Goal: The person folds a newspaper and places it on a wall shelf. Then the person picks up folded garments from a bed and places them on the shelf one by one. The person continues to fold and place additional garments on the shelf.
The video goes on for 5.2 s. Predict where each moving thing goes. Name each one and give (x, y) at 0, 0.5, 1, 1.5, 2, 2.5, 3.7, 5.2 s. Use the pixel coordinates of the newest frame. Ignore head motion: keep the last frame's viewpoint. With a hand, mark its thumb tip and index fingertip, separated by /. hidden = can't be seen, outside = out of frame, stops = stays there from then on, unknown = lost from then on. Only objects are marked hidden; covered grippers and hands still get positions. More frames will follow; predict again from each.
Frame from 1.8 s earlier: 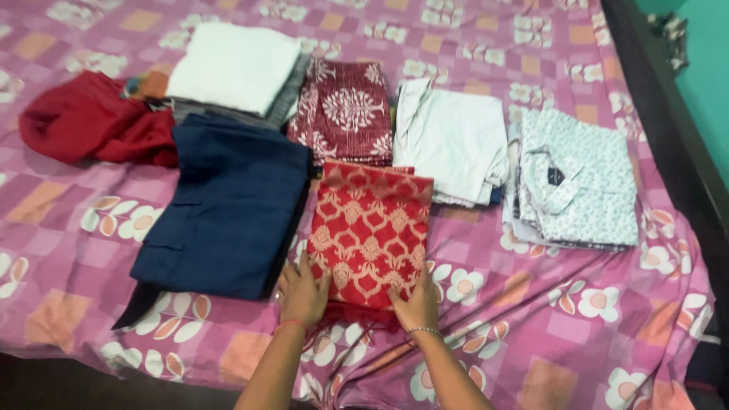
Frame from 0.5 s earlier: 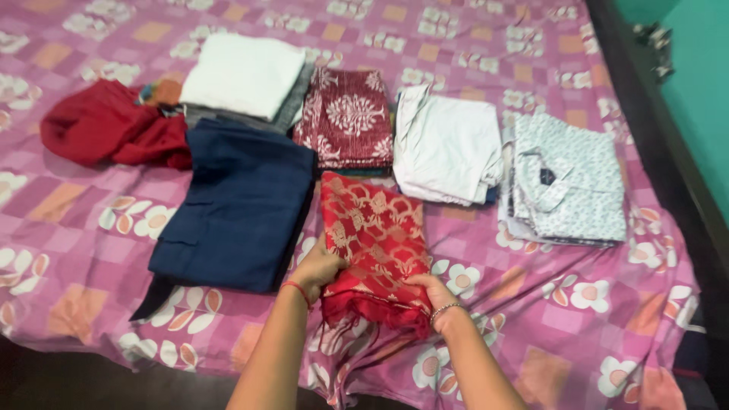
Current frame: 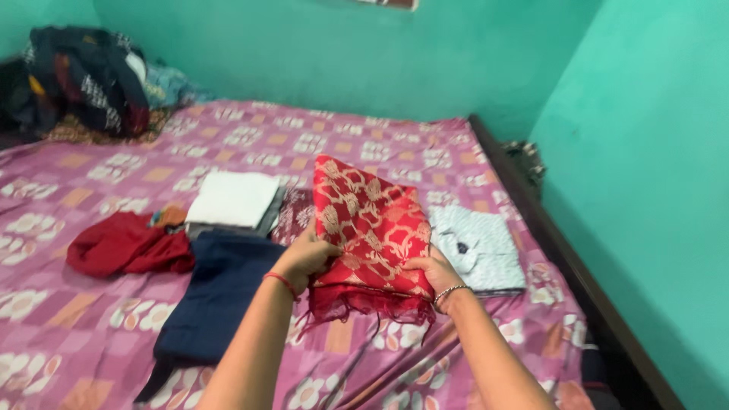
red and gold fringed scarf: (370, 239) (530, 196) outside hidden hidden hidden hidden hidden
left hand: (338, 251)/(332, 211) (465, 219)/(447, 104) outside outside unknown
right hand: (406, 264)/(405, 245) (600, 251)/(605, 190) outside unknown

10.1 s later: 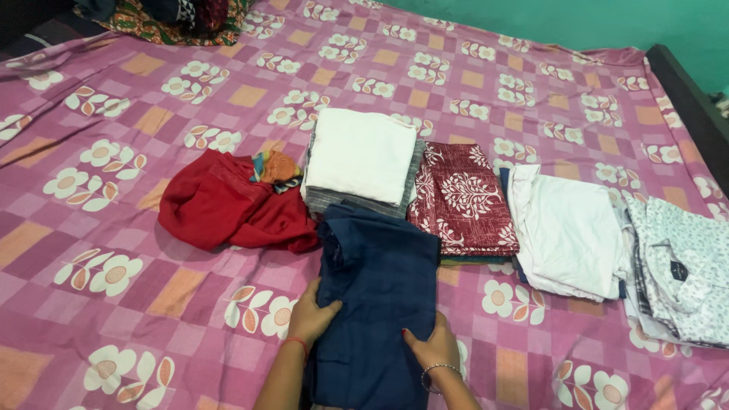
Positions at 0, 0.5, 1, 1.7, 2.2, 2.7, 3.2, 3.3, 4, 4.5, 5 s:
folded navy blue trousers: (376, 305) (384, 342) (502, 378) hidden hidden hidden hidden hidden hidden hidden hidden
left hand: (340, 304)/(323, 278) (342, 334)/(332, 284) (441, 323)/(425, 241) unknown
right hand: (405, 332)/(432, 313) (429, 358)/(440, 319) outside/(605, 347) unknown

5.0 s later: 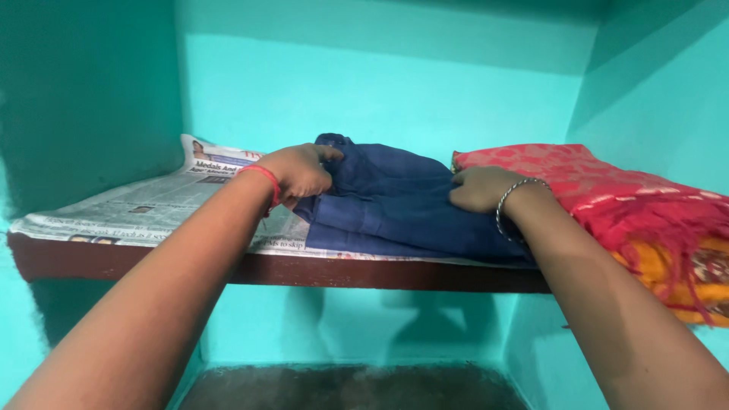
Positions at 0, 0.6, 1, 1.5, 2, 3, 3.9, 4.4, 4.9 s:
folded navy blue trousers: (399, 205) (406, 214) (401, 219) (400, 209) (378, 238) stops
left hand: (319, 190)/(341, 158) (382, 180)/(372, 164) (383, 187)/(357, 178) (390, 170)/(364, 176) (336, 163)/(309, 153) unknown
right hand: (453, 194)/(452, 181) (390, 211)/(391, 191) (392, 216)/(393, 197) (381, 204)/(377, 189) (355, 162)/(361, 166) unknown

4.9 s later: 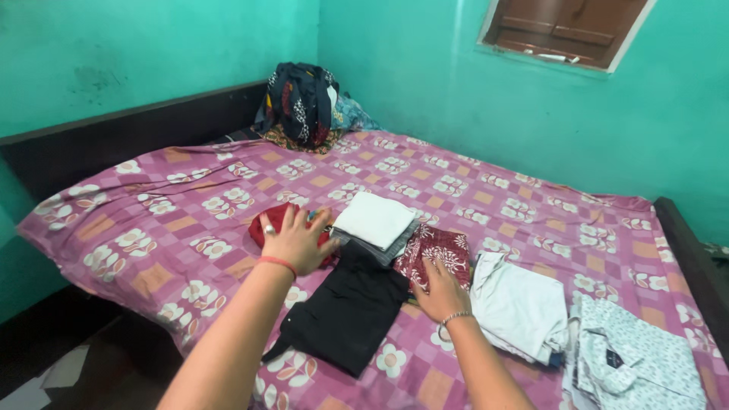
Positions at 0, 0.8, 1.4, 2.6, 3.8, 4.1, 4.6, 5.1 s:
folded black trousers: (346, 310) (359, 301) (348, 299) (400, 265) hidden hidden hidden hidden
left hand: (338, 242)/(326, 208) (327, 281)/(318, 277) (328, 290)/(318, 283) (367, 239)/(387, 207) unknown
right hand: (414, 286)/(427, 257) (383, 321)/(398, 324) (370, 299)/(373, 309) (439, 274)/(467, 246) unknown

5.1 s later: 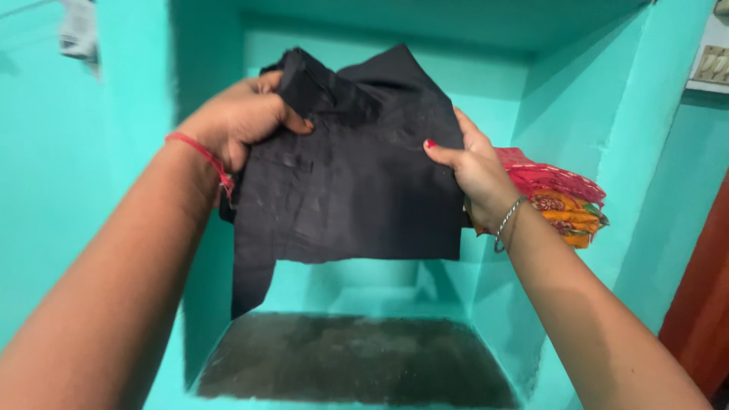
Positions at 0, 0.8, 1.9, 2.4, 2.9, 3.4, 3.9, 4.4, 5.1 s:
folded black trousers: (347, 165) (401, 172) (377, 150) (367, 143) (384, 157) (390, 174) (390, 179) (378, 166) (416, 175)
left hand: (309, 128)/(322, 89) (362, 162)/(356, 146) (352, 158)/(360, 144) (352, 141)/(373, 106) (323, 180)/(354, 164) (372, 139)/(373, 130) (375, 148)/(363, 144) (368, 149)/(355, 155) (264, 191)/(228, 146)
right hand: (425, 148)/(428, 105) (445, 171)/(445, 165) (356, 196)/(361, 158) (360, 149)/(365, 124) (371, 157)/(365, 147) (377, 177)/(372, 173) (378, 173)/(373, 169) (367, 163)/(370, 164) (313, 169)/(331, 143)

